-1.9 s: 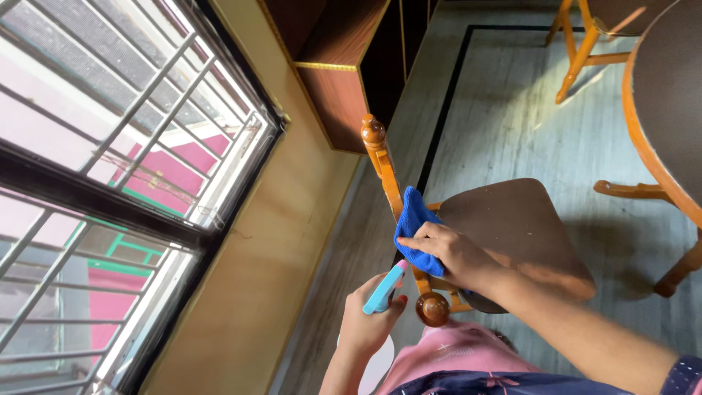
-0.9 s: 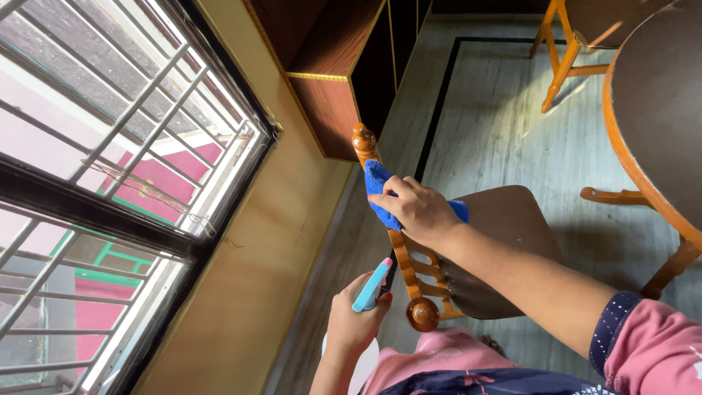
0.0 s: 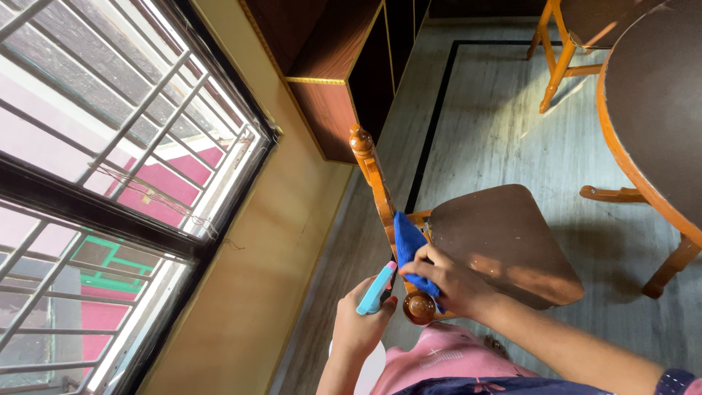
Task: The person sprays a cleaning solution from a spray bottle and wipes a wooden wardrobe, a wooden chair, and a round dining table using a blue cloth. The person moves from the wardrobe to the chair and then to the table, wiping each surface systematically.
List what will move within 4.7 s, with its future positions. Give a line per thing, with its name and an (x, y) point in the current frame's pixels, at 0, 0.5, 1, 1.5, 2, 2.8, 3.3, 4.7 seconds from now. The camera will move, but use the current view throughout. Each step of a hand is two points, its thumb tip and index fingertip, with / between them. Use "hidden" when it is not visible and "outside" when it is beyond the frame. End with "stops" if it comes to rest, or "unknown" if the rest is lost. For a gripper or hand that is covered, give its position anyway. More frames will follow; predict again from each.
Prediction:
blue cloth: (414, 250) (386, 212) (406, 246) (391, 215) (411, 221) (403, 205) (413, 213) (418, 279)
spray bottle with turquoise head: (372, 300) (361, 302) (363, 292) (360, 279) (364, 281) (360, 283) (353, 280) (373, 298)
left hand: (394, 301)/(387, 282) (381, 307)/(377, 281) (384, 293)/(379, 274) (380, 281)/(374, 262) (384, 282)/(378, 267) (380, 285)/(374, 272) (373, 283)/(368, 266) (392, 302)/(386, 285)
right hand: (420, 287)/(402, 269) (397, 252)/(379, 231) (422, 280)/(397, 266) (388, 231)/(377, 221) (378, 197)/(368, 189) (374, 179)/(370, 174) (380, 189)/(375, 187) (414, 286)/(404, 280)

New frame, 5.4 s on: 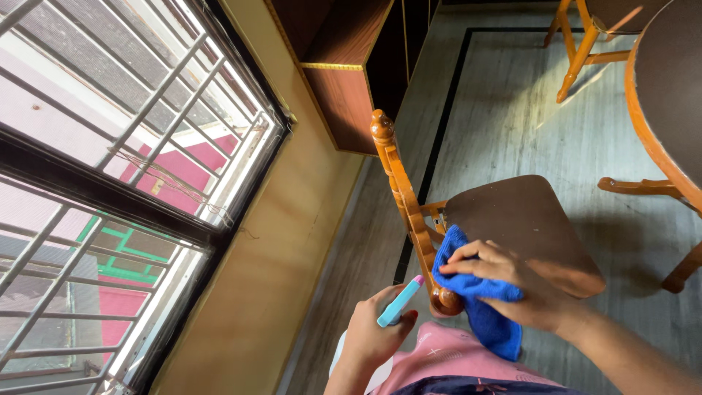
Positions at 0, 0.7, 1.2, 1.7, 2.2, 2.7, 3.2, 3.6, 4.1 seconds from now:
blue cloth: (478, 292) (453, 287) (454, 305) (473, 311) (487, 310) (459, 307) (473, 316) (469, 320) (469, 301)
spray bottle with turquoise head: (394, 311) (371, 319) (385, 314) (389, 311) (391, 311) (393, 310) (394, 305) (409, 303) (409, 300)
left hand: (414, 316)/(409, 292) (392, 326)/(390, 300) (406, 325)/(408, 296) (408, 323)/(414, 295) (410, 323)/(417, 296) (412, 322)/(417, 296) (418, 317)/(418, 290) (431, 315)/(429, 287) (430, 314)/(431, 285)
right hand: (468, 292)/(447, 274) (448, 324)/(434, 306) (444, 318)/(455, 295) (440, 344)/(429, 333) (476, 329)/(468, 316) (433, 323)/(459, 282) (459, 308)/(462, 279) (461, 324)/(454, 282) (469, 297)/(470, 269)

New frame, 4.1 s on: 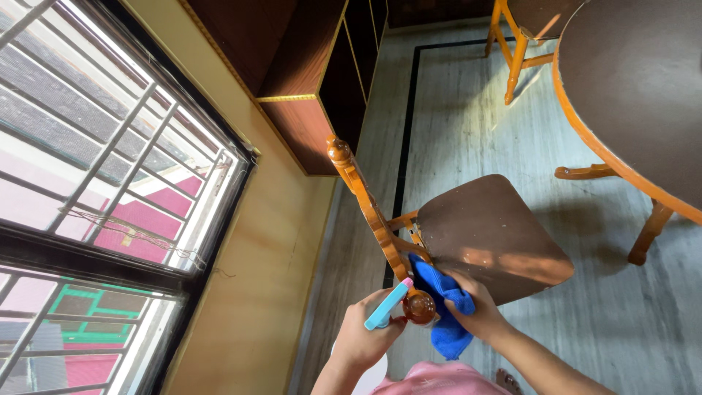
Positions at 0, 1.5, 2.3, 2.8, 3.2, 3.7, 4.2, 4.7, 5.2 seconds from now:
blue cloth: (444, 303) (394, 218) (408, 246) (429, 255) (409, 251) (421, 262) (434, 267) (429, 276) (436, 277)
spray bottle with turquoise head: (383, 312) (368, 291) (396, 294) (400, 294) (405, 273) (408, 259) stops
left hand: (404, 323)/(402, 294) (392, 295)/(386, 277) (414, 286)/(405, 270) (408, 292)/(407, 271) (419, 268)/(411, 246) (422, 252)/(414, 235) (416, 257)/(413, 239) stops
right hand: (443, 299)/(440, 271) (397, 220)/(385, 192) (412, 262)/(401, 232) (427, 263)/(422, 243) (419, 286)/(406, 247) (430, 289)/(417, 252) (444, 287)/(431, 256) (431, 304)/(423, 273) (431, 302)/(429, 273)

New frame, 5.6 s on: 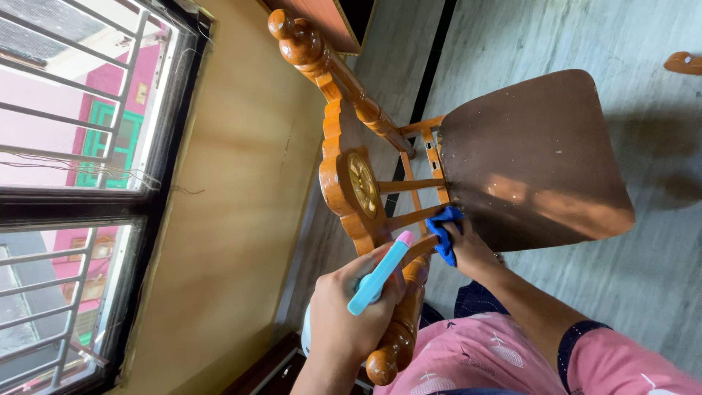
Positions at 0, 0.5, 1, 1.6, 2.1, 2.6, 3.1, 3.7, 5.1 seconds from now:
blue cloth: (444, 233) (523, 195) (499, 202) (494, 176) (517, 194) (497, 177) (484, 148) (496, 181) (499, 172)
spray bottle with turquoise head: (374, 282) (365, 294) (397, 268) hidden hidden (494, 243) (474, 214) (477, 216) (487, 229)
left hand: (399, 274)/(395, 238) (393, 286)/(393, 246) (401, 268)/(404, 238) (473, 220)/(471, 194) (490, 247)/(486, 223) (513, 242)/(498, 222) (499, 205)/(479, 196) (501, 205)/(481, 196) (513, 222)/(493, 207)
right hand: (442, 247)/(442, 221) (503, 224)/(500, 196) (479, 246)/(472, 216) (478, 218)/(469, 195) (507, 241)/(492, 216) (491, 224)/(474, 198) (479, 191)/(457, 167) (487, 232)/(476, 208) (484, 218)/(475, 192)

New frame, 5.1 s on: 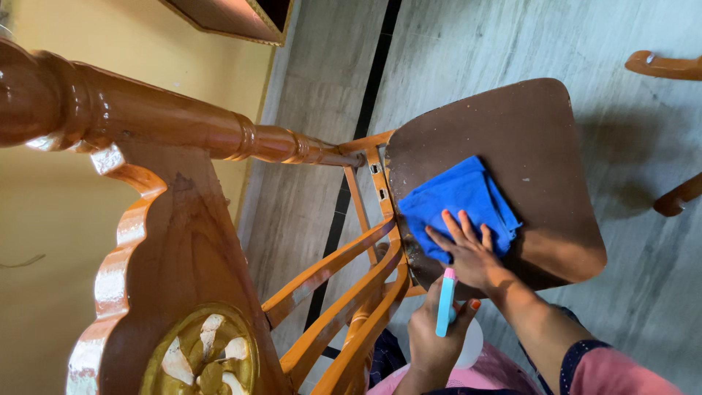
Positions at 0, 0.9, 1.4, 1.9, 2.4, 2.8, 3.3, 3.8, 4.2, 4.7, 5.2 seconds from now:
blue cloth: (458, 206) (494, 253) (547, 250) (474, 191) (525, 171) (540, 161) (424, 139) (571, 146) (562, 254) (461, 275) (485, 301)
spray bottle with turquoise head: (445, 312) (442, 333) (423, 327) (431, 326) (426, 322) (428, 323) (420, 320) (415, 322) (423, 348) (423, 376) outside
left hand: (478, 304)/(453, 277) (472, 328)/(448, 300) (452, 321)/(430, 297) (463, 318)/(439, 288) (456, 314)/(435, 285) (461, 315)/(439, 284) (451, 313)/(429, 287) (444, 313)/(421, 292) (454, 341)/(432, 309) (458, 368)/(435, 331) outside
right hand: (441, 263)/(430, 230) (457, 303)/(456, 268) (506, 292)/(509, 257) (437, 235)/(440, 206) (483, 209)/(489, 179) (488, 193)/(502, 162) (398, 187)/(392, 160) (521, 171)/(539, 142) (512, 283)/(525, 252) (434, 321)/(430, 293) (496, 332)/(492, 313)

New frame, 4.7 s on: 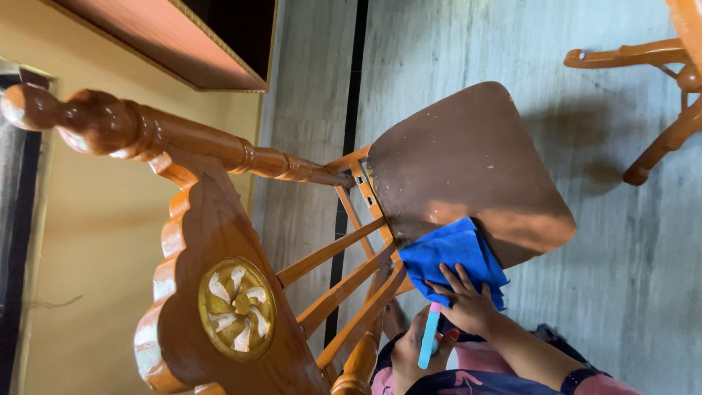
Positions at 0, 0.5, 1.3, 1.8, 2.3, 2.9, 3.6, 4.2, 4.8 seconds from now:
blue cloth: (453, 260) (474, 274) (540, 324) (578, 368) outside outside outside outside outside
spray bottle with turquoise head: (428, 343) (469, 380) (513, 391) (560, 390) (546, 386) outside outside outside outside
left hand: (457, 331)/(432, 303) (495, 388)/(489, 345) outside/(535, 353) outside/(598, 352) outside/(599, 352) outside outside outside outside
right hand: (437, 307)/(429, 282) (488, 298)/(484, 285) (568, 361)/(566, 316) outside/(633, 357) outside outside outside outside outside

